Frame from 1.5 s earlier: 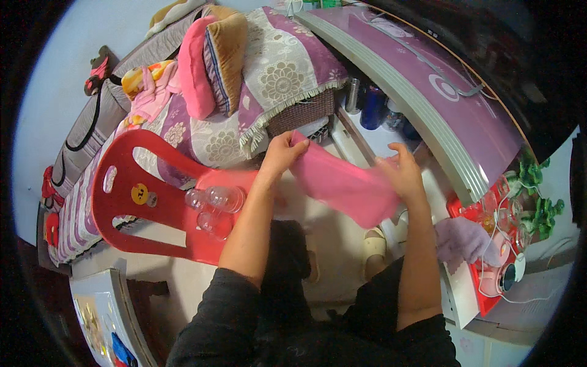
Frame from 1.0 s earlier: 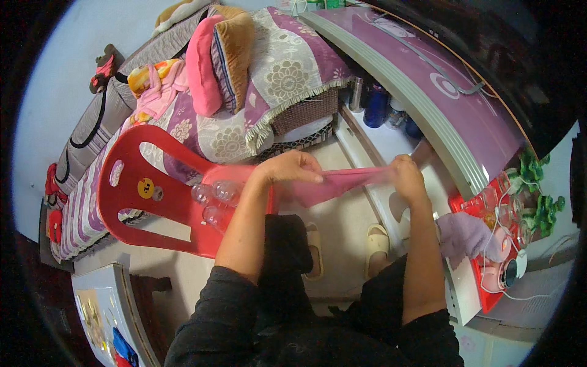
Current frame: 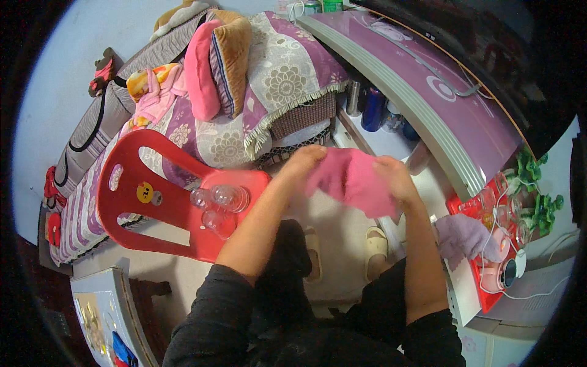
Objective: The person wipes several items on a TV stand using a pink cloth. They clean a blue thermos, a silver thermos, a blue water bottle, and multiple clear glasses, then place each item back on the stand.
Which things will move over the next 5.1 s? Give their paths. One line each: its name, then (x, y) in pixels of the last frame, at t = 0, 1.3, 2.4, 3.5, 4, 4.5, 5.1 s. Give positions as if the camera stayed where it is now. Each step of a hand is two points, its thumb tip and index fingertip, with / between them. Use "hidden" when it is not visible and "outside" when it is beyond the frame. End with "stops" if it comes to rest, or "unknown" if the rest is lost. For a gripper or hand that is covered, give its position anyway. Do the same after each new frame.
pink cloth: (352, 181) (372, 163) (378, 160) (398, 158) (400, 150) (391, 174) (389, 152)
clear dimpled glass: (232, 197) (232, 197) (221, 191) (380, 131) (380, 146) (367, 158) (366, 133)
left hand: (326, 148)/(333, 155) (283, 178)/(279, 158) (219, 204)/(218, 182) (392, 142)/(364, 111) (394, 161)/(370, 125) (372, 190)/(349, 130) (374, 164)/(354, 106)
right hand: (374, 166)/(370, 164) (363, 166)/(363, 143) (361, 162)/(364, 152) (373, 138)/(370, 122) (410, 144)/(391, 132) (363, 155)/(373, 139) (374, 130)/(373, 114)

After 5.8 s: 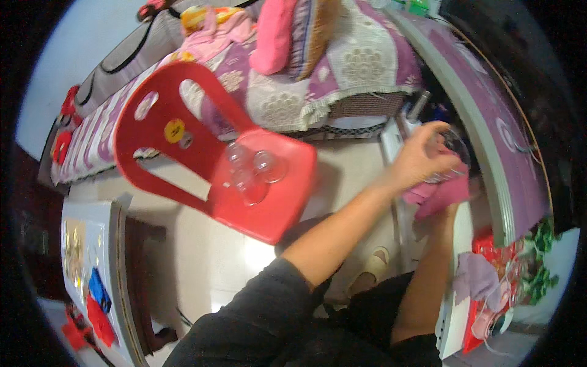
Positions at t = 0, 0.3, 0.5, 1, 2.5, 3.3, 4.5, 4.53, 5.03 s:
pink cloth: (440, 191) (451, 182) (420, 193) (416, 189) (423, 174) (429, 185) (428, 186) (429, 186) (438, 181)
clear dimpled glass: (447, 153) (427, 152) (424, 165) (433, 156) (411, 171) (429, 164) (429, 171) (429, 171) (432, 147)
left hand: (455, 165)/(447, 127) (432, 173)/(433, 124) (428, 195)/(436, 141) (427, 147)/(425, 130) (411, 129)/(407, 150) (423, 137)/(425, 149) (428, 203)/(451, 149) (427, 202)/(449, 147) (435, 182)/(426, 116)
right hand: (454, 162)/(444, 144) (441, 176)/(439, 160) (424, 176)/(422, 160) (426, 164)/(417, 157) (421, 170)/(427, 160) (433, 171)/(433, 163) (433, 171)/(428, 164) (433, 170)/(427, 164) (451, 171)/(443, 157)

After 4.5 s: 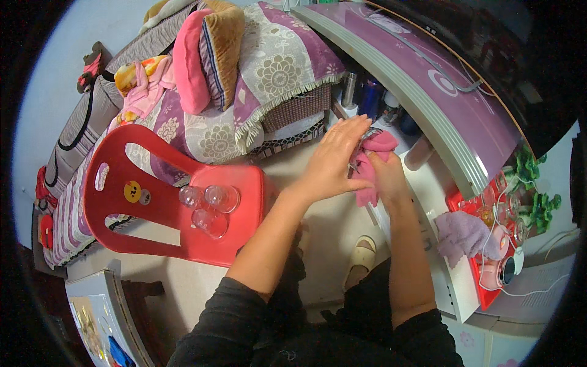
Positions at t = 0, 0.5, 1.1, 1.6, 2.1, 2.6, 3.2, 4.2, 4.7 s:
pink cloth: (371, 165) (378, 157) (383, 148) (386, 162) (400, 167) (398, 164) (386, 171) (381, 160) (370, 152)
clear dimpled glass: (363, 151) (353, 128) (323, 116) (363, 134) (385, 155) (385, 156) (385, 156) (325, 126) (338, 132)
left hand: (371, 183)/(370, 121) (367, 162)/(338, 101) (306, 111)/(303, 103) (377, 153)/(351, 110) (392, 186)/(374, 121) (390, 188)/(375, 123) (389, 185)/(374, 122) (289, 120)/(336, 122) (306, 122)/(339, 123)
right hand: (369, 149)/(363, 145) (388, 143)/(376, 132) (382, 150)/(378, 138) (391, 144)/(377, 129) (407, 140)/(376, 128) (400, 140)/(376, 133) (390, 146)/(375, 139) (402, 134)/(384, 144) (365, 150)/(368, 135)

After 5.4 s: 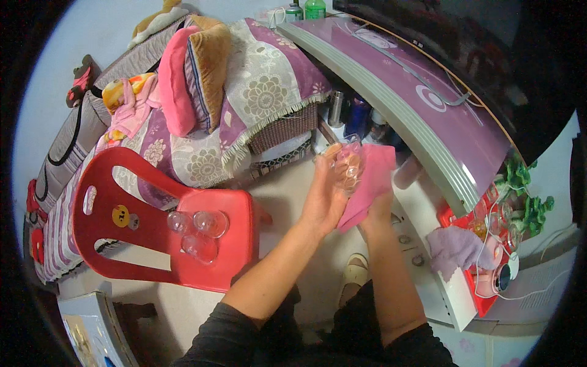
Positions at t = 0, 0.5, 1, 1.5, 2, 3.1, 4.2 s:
pink cloth: (370, 182) (364, 185) (373, 187) (361, 186) (357, 178) (348, 186) (345, 191)
clear dimpled glass: (347, 165) (345, 153) (358, 160) (342, 159) (303, 152) (337, 175) (337, 175)
left hand: (318, 157)/(342, 148) (338, 150)/(335, 133) (364, 184)/(349, 134) (352, 175)/(335, 131) (293, 141)/(297, 143) (315, 140)/(334, 151) (302, 135)/(333, 158)
right hand: (381, 160)/(367, 150) (381, 157)/(358, 146) (391, 152)/(362, 143) (379, 152)/(347, 151) (380, 159)/(357, 156) (364, 169)/(336, 162) (357, 188)/(344, 171)

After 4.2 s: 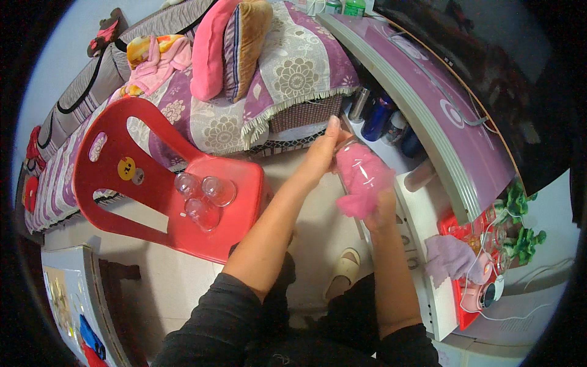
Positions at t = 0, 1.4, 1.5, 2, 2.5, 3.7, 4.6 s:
pink cloth: (364, 179) (359, 178) (361, 178) (370, 177) (367, 178) (369, 170) (373, 164)
clear dimpled glass: (358, 163) (358, 162) (361, 163) (366, 165) (352, 156) (397, 163) hidden
left hand: (334, 119)/(356, 147) (341, 121)/(359, 139) (343, 123)/(362, 138) (351, 130)/(356, 149) (338, 129)/(344, 146) (401, 169)/(401, 159) (226, 197)/(219, 182)
right hand: (375, 178)/(366, 161) (357, 175)/(357, 159) (375, 169)/(365, 155) (370, 176)/(366, 163) (377, 169)/(375, 161) (398, 166)/(381, 152) (403, 155)/(384, 143)

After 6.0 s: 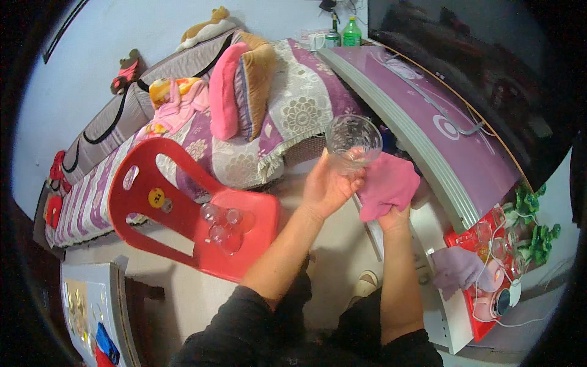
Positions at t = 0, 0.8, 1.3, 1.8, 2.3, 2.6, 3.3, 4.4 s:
clear patterned glass: (353, 144) (381, 172) (391, 171) (390, 171) (388, 174) (377, 175) (391, 193) (382, 172)
left hand: (326, 148)/(358, 149) (375, 188)/(369, 170) (376, 192)/(369, 163) outside outside (380, 195)/(355, 146) (395, 224)/(378, 159) (383, 174)/(358, 153)
right hand: (409, 177)/(387, 160) (398, 178)/(390, 164) (413, 176)/(393, 159) (421, 173)/(402, 161) (418, 176)/(401, 162) (409, 172)/(391, 160) (398, 164)/(386, 162) (403, 175)/(390, 171)

